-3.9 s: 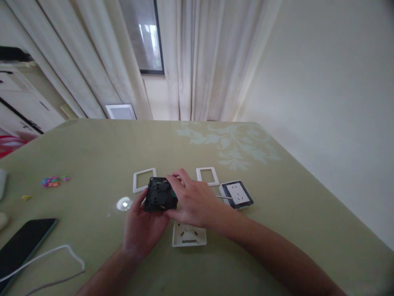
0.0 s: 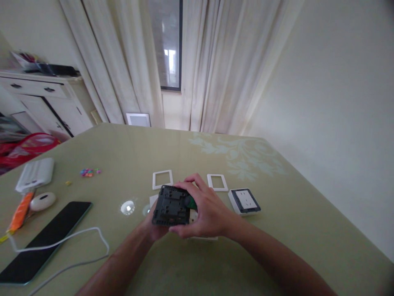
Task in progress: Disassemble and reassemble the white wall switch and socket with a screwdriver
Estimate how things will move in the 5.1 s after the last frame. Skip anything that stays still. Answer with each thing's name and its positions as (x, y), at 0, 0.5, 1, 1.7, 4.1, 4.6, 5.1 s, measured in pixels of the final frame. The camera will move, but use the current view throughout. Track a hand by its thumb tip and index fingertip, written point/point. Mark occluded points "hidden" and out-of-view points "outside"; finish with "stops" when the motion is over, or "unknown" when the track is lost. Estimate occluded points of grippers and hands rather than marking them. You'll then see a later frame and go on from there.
green-handled screwdriver: (192, 202) (201, 186) (199, 185) (201, 185) hidden hidden outside
black switch module: (172, 206) (184, 186) (185, 187) (187, 186) (183, 186) stops
left hand: (175, 191)/(178, 192) (163, 170)/(161, 178) (152, 159)/(154, 158) (154, 160)/(158, 159) (178, 185)/(176, 177) (177, 183)/(175, 176) (181, 191)/(182, 184)
right hand: (171, 239)/(172, 187) (180, 207)/(186, 171) (181, 205)/(187, 175) (183, 204)/(188, 175) unknown

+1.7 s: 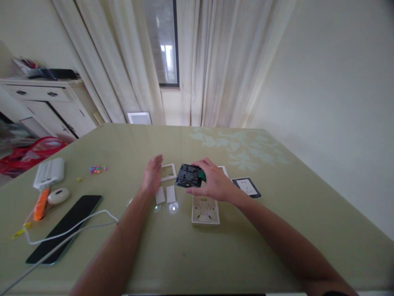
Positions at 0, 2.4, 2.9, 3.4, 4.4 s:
green-handled screwdriver: (203, 175) hidden hidden outside (274, 174)
left hand: (156, 155)/(160, 154) (181, 177)/(179, 171) (179, 176)/(178, 169) (184, 182)/(185, 176) (188, 185)/(193, 177)

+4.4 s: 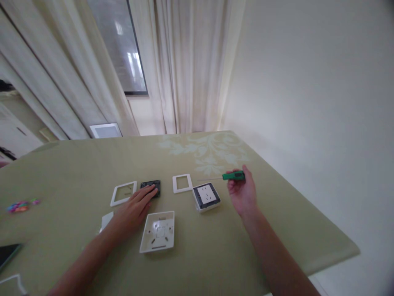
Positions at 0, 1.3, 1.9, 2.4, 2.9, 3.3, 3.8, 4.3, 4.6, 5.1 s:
green-handled screwdriver: (230, 176) (218, 182) (220, 178) (198, 165) (192, 173) (189, 178) (186, 185) (186, 191) (186, 189) (192, 186)
black switch module: (151, 187) (140, 184) stops
white switch back box: (158, 231) (143, 209) (136, 205) stops
white wall socket with dark rim: (206, 196) (206, 196) (192, 211) (178, 217) stops
left hand: (150, 202)/(157, 191) (150, 213)/(153, 189) (189, 223)/(193, 200) (178, 233)/(179, 203) stops
right hand: (240, 164)/(236, 171) (216, 170)/(212, 172) (218, 175)/(213, 166) (189, 170)/(190, 157) (182, 173)/(186, 171) (179, 181)/(181, 178) (179, 186)/(184, 189) (181, 195)/(182, 192) (182, 190)/(183, 192) (187, 186)/(189, 186)

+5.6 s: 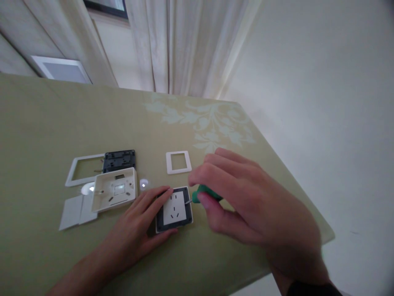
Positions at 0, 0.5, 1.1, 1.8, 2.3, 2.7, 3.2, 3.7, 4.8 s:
green-handled screwdriver: (202, 194) (207, 184) (206, 195) (202, 192) (205, 190) (205, 196) (198, 189) (195, 201) (182, 183)
white wall socket with dark rim: (174, 209) (174, 209) (174, 209) (174, 209) (174, 209) (174, 210) (175, 209) (174, 219) (177, 223)
left hand: (171, 223)/(173, 192) (170, 223)/(173, 192) (169, 223)/(173, 191) (170, 224)/(174, 192) (171, 224)/(174, 192) (170, 224)/(173, 192) (171, 224)/(174, 192) (176, 213)/(185, 200) (190, 195)/(181, 197)
right hand: (201, 190)/(196, 191) (192, 193)/(200, 189) (202, 197)/(197, 190) (197, 195)/(196, 189) (203, 196)/(192, 179) (212, 200)/(178, 183) (194, 202)/(178, 185) (192, 209)/(151, 199) (180, 201)/(169, 181)

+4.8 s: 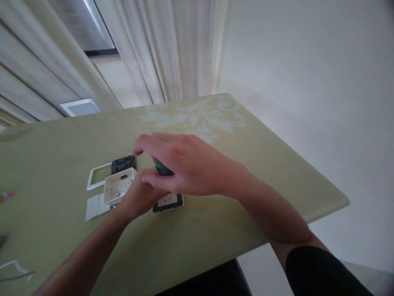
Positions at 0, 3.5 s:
green-handled screwdriver: (161, 168) (150, 180)
left hand: (177, 180)/(172, 184) (159, 198)/(164, 191)
right hand: (148, 174)/(138, 161) (128, 183)/(127, 173)

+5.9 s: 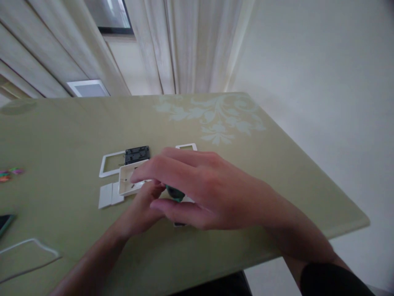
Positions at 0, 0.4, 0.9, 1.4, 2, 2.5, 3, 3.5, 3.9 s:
green-handled screwdriver: (175, 193) (177, 189) (173, 198) (177, 193) (170, 186) (251, 125) (212, 157) (203, 160) (203, 161)
white wall socket with dark rim: (183, 215) (183, 215) (183, 215) (183, 215) (183, 215) (192, 202) (191, 203) (192, 209) (189, 215)
left hand: (178, 196)/(185, 191) (171, 200)/(174, 206) unknown
right hand: (160, 198)/(132, 187) (159, 195)/(132, 186) (148, 209)/(118, 195) (155, 206)/(124, 176) (150, 200)/(129, 164) unknown

